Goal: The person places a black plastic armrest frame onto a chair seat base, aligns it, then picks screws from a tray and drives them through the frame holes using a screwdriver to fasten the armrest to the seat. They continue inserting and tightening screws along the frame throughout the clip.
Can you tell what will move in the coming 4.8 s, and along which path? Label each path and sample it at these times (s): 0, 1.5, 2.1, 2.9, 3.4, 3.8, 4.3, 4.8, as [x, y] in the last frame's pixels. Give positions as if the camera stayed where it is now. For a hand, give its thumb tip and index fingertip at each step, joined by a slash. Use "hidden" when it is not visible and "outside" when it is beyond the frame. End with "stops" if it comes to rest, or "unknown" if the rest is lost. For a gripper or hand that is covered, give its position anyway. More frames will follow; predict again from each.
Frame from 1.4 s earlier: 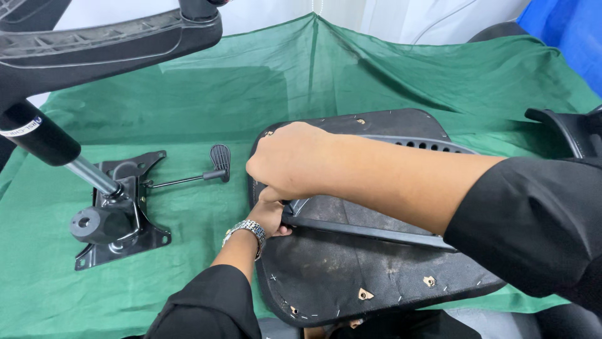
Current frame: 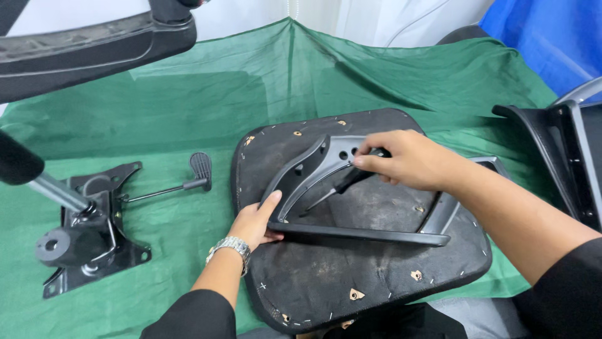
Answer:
black plastic armrest frame: [337, 160] [341, 145] [352, 145] [357, 146] [362, 151] [378, 183] [371, 189] [373, 198]
black-handled screwdriver: [346, 182] [404, 166] [378, 217] [393, 174] [375, 176] [356, 208] [404, 201] [398, 210]
left hand: [277, 192]/[281, 212] [369, 234]/[353, 226] [276, 168]/[293, 156] [375, 238]/[349, 201] [320, 267]/[327, 236] [306, 220]/[311, 213] [327, 249]/[330, 209] [371, 213]/[342, 205]
right hand: [360, 162]/[366, 163] [418, 183]/[429, 167] [406, 228]/[410, 226] [392, 193]/[405, 194] [382, 202]/[391, 196] [354, 226]/[359, 226] [400, 208]/[418, 198] [433, 198]/[430, 200]

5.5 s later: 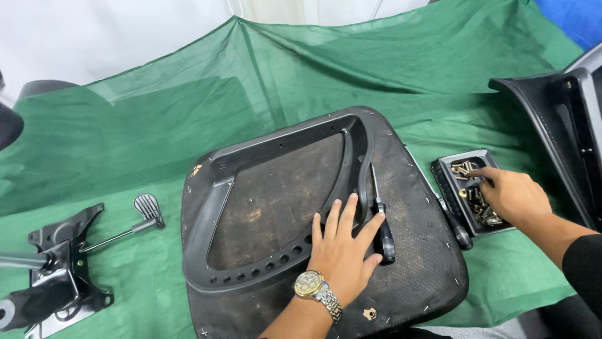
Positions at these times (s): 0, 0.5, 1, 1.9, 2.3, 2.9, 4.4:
black plastic armrest frame: [342, 215] [335, 222] [334, 224] [330, 225] [330, 224] [320, 234] [326, 229]
brass screw: hidden hidden [475, 173] [314, 217] [312, 218] [303, 210] [311, 220]
left hand: [380, 259]/[380, 213] [317, 225]/[303, 234] [315, 235]/[307, 241] [313, 225]/[310, 226] [313, 226]/[311, 225] [298, 206]/[301, 213] [318, 226]/[312, 227]
right hand: [483, 185]/[474, 173] [471, 182]/[464, 174] [467, 176]/[475, 170] [321, 213]/[322, 208] [319, 213]/[318, 210] [307, 210]/[311, 201] [315, 218]/[316, 212]

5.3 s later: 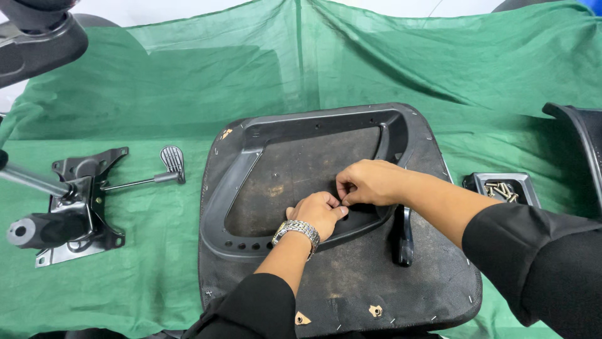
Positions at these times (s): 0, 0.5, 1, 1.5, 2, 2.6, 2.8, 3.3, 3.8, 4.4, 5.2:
black-handled screwdriver: [405, 221] [405, 221] [405, 221] [405, 221] [405, 221] [405, 221] [405, 221] [405, 221] [405, 221] [421, 197] [368, 169]
right hand: [347, 205]/[349, 198] [346, 203]/[347, 196] [350, 206]/[347, 199] [346, 203]/[346, 197] [346, 203]/[349, 198] [347, 204]/[350, 198] [347, 204]/[349, 197] [351, 207]/[351, 198] [386, 164]/[390, 157] [420, 209]/[424, 184] [368, 151]/[379, 123]

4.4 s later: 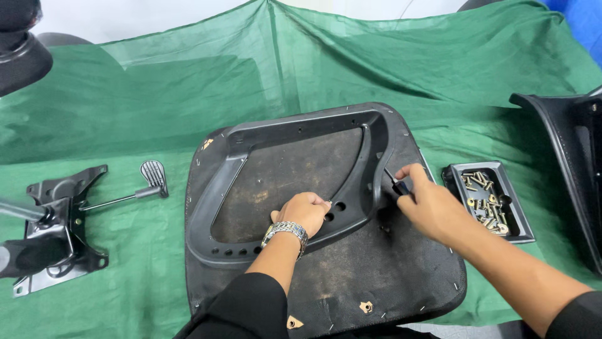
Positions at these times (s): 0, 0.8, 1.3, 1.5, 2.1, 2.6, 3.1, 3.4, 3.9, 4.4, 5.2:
black-handled screwdriver: [401, 188] [347, 164] [335, 174] [335, 175] [337, 173] [338, 176] [339, 176] [335, 181] stops
right hand: [402, 201]/[403, 177] [345, 147]/[353, 120] [329, 162]/[337, 138] [328, 163]/[336, 140] [329, 159]/[340, 138] [332, 164]/[342, 143] [333, 166]/[344, 146] [331, 178]/[338, 157] [325, 174]/[334, 156] [328, 171]/[329, 153] [346, 183]/[329, 163]

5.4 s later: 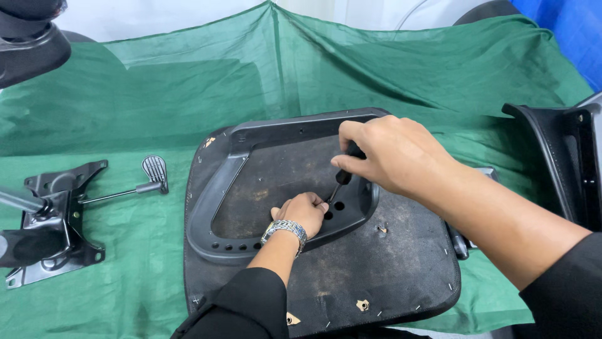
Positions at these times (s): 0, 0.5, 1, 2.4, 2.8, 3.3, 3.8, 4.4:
black-handled screwdriver: [343, 176] [342, 179] [344, 179] [335, 185] stops
right hand: [342, 167]/[352, 149] [334, 166]/[343, 154] [346, 172]/[350, 157] [335, 182]/[330, 165] [333, 180]/[315, 160] [330, 178]/[330, 163] [323, 174]/[327, 155] [327, 154]/[334, 153]

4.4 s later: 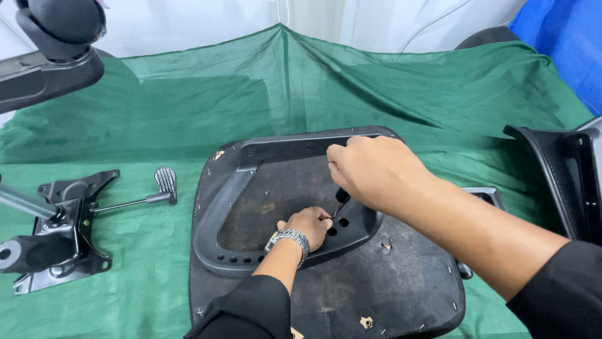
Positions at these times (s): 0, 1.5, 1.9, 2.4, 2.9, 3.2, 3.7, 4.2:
black-handled screwdriver: [342, 196] [339, 195] [345, 198] [346, 194] [344, 152] [315, 192] [310, 191] [312, 188]
right hand: [335, 170]/[341, 168] [331, 190]/[322, 169] [371, 192]/[345, 194] [362, 194]/[347, 192] [360, 160]/[351, 143] [349, 193]/[329, 179] [348, 189]/[326, 177] [348, 190]/[338, 163]

